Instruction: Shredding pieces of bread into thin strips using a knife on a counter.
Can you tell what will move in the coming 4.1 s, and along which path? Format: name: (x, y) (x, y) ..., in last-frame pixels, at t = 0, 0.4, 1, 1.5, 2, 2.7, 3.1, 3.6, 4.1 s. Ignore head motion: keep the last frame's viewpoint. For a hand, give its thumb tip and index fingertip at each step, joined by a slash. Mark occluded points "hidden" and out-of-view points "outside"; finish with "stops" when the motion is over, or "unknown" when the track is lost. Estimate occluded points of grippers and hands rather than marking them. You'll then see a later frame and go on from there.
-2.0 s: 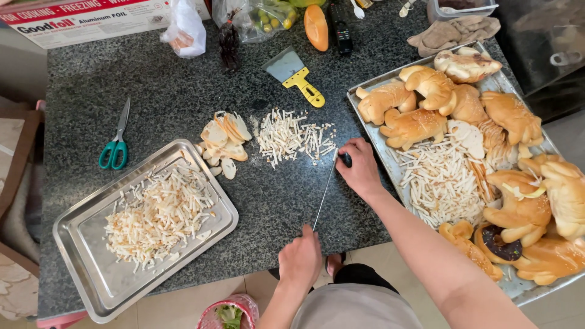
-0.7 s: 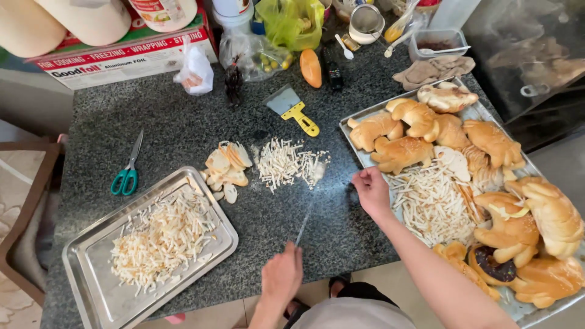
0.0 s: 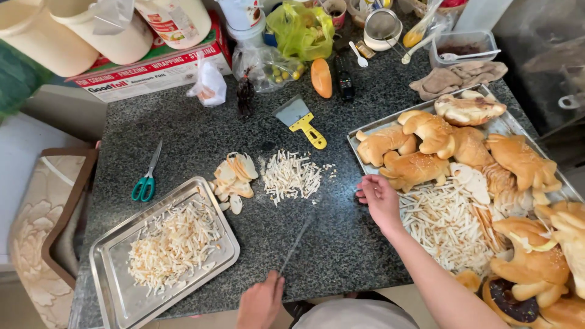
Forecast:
long thin knife: (292, 250) (309, 218) (242, 235) (176, 256) (215, 242) (302, 227) (320, 221) (320, 229) (310, 235)
small stack of bread slices: hidden hidden hidden (244, 159) (286, 152) (338, 192) stops
left hand: (280, 282)/(274, 284) (305, 246)/(299, 247) (246, 272)/(247, 271) (188, 298)/(191, 296) (219, 273)/(219, 274) (295, 260)/(290, 261) (311, 253)/(304, 256) (310, 263)/(303, 260) (302, 266)/(294, 267)
right hand: (365, 184)/(364, 179) (372, 183)/(370, 179) (309, 182)/(310, 173) (252, 167)/(252, 152) (297, 157)/(293, 143) (338, 201)/(341, 184) stops

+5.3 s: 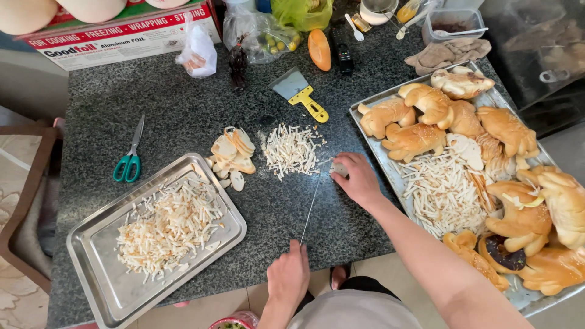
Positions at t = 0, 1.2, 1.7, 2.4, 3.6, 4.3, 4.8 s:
long thin knife: (311, 210) (325, 194) (309, 210) (326, 197) (327, 199) (319, 217) (327, 202)
left hand: (302, 250)/(295, 251) (318, 226)/(310, 222) (301, 246)/(293, 248) (317, 230)/(310, 233) (319, 233)/(312, 236) (308, 258)/(301, 260) (318, 235)/(311, 239)

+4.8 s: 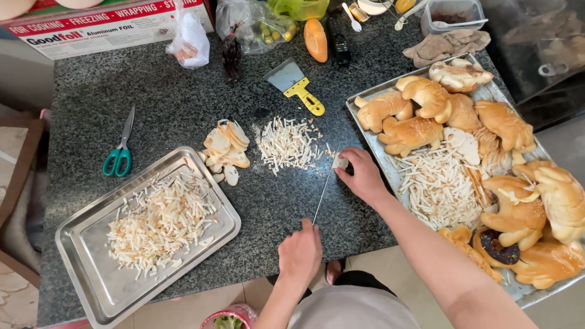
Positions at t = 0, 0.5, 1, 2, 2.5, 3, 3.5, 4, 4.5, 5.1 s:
long thin knife: (323, 196) (325, 192) (316, 207) (323, 196) (324, 194) (321, 204) (317, 211) (323, 200) (312, 207) (325, 198)
left hand: (314, 228)/(306, 232) (316, 225)/(310, 229) (305, 245)/(298, 247) (315, 230)/(308, 233) (317, 227)/(309, 230) (312, 240)/(305, 243) (307, 252)/(299, 254) (315, 232)/(307, 236) (304, 245)/(297, 244) (317, 233)/(310, 235)

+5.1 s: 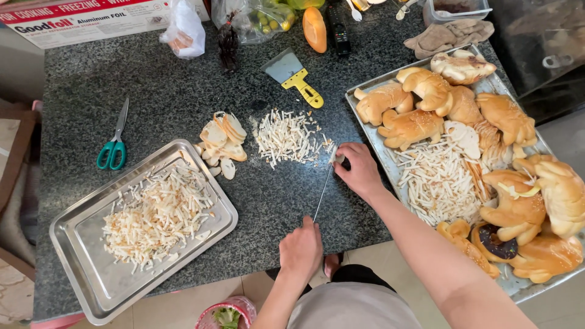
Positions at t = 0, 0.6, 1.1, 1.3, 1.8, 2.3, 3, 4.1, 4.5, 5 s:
long thin knife: (323, 193) (324, 190) (313, 197) (322, 190) (324, 189) (321, 197) (313, 201) (324, 197) (319, 206) (327, 190)
left hand: (314, 228)/(307, 230) (316, 224)/(308, 227) (305, 231)/(297, 228) (314, 225)/(306, 225) (315, 224)/(307, 228) (310, 234)/(303, 236) (305, 236)/(296, 236) (313, 234)/(306, 234) (308, 247)/(300, 248) (318, 223)/(310, 226)

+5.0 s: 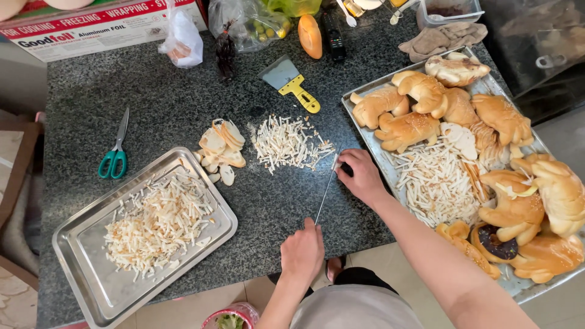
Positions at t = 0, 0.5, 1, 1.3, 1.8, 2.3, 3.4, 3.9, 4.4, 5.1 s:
long thin knife: (324, 196) (323, 194) (318, 208) (315, 206) (324, 197) (319, 205) (324, 197) (325, 197) (319, 210) (324, 197)
left hand: (316, 228)/(309, 232) (313, 228)/(307, 232) (306, 249)/(298, 252) (303, 244)/(297, 247) (313, 231)/(306, 234) (307, 242)/(299, 243) (313, 232)/(305, 235) (312, 230)/(306, 234) (303, 252)/(296, 255) (312, 230)/(305, 233)

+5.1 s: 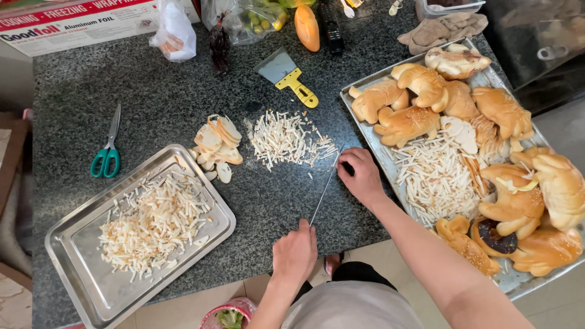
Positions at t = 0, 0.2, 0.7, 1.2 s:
long thin knife: (323, 196) (323, 195) (315, 209) (318, 197)
left hand: (310, 229)/(303, 232) (311, 230)/(304, 234) (300, 252)/(291, 251) (305, 233)/(298, 235)

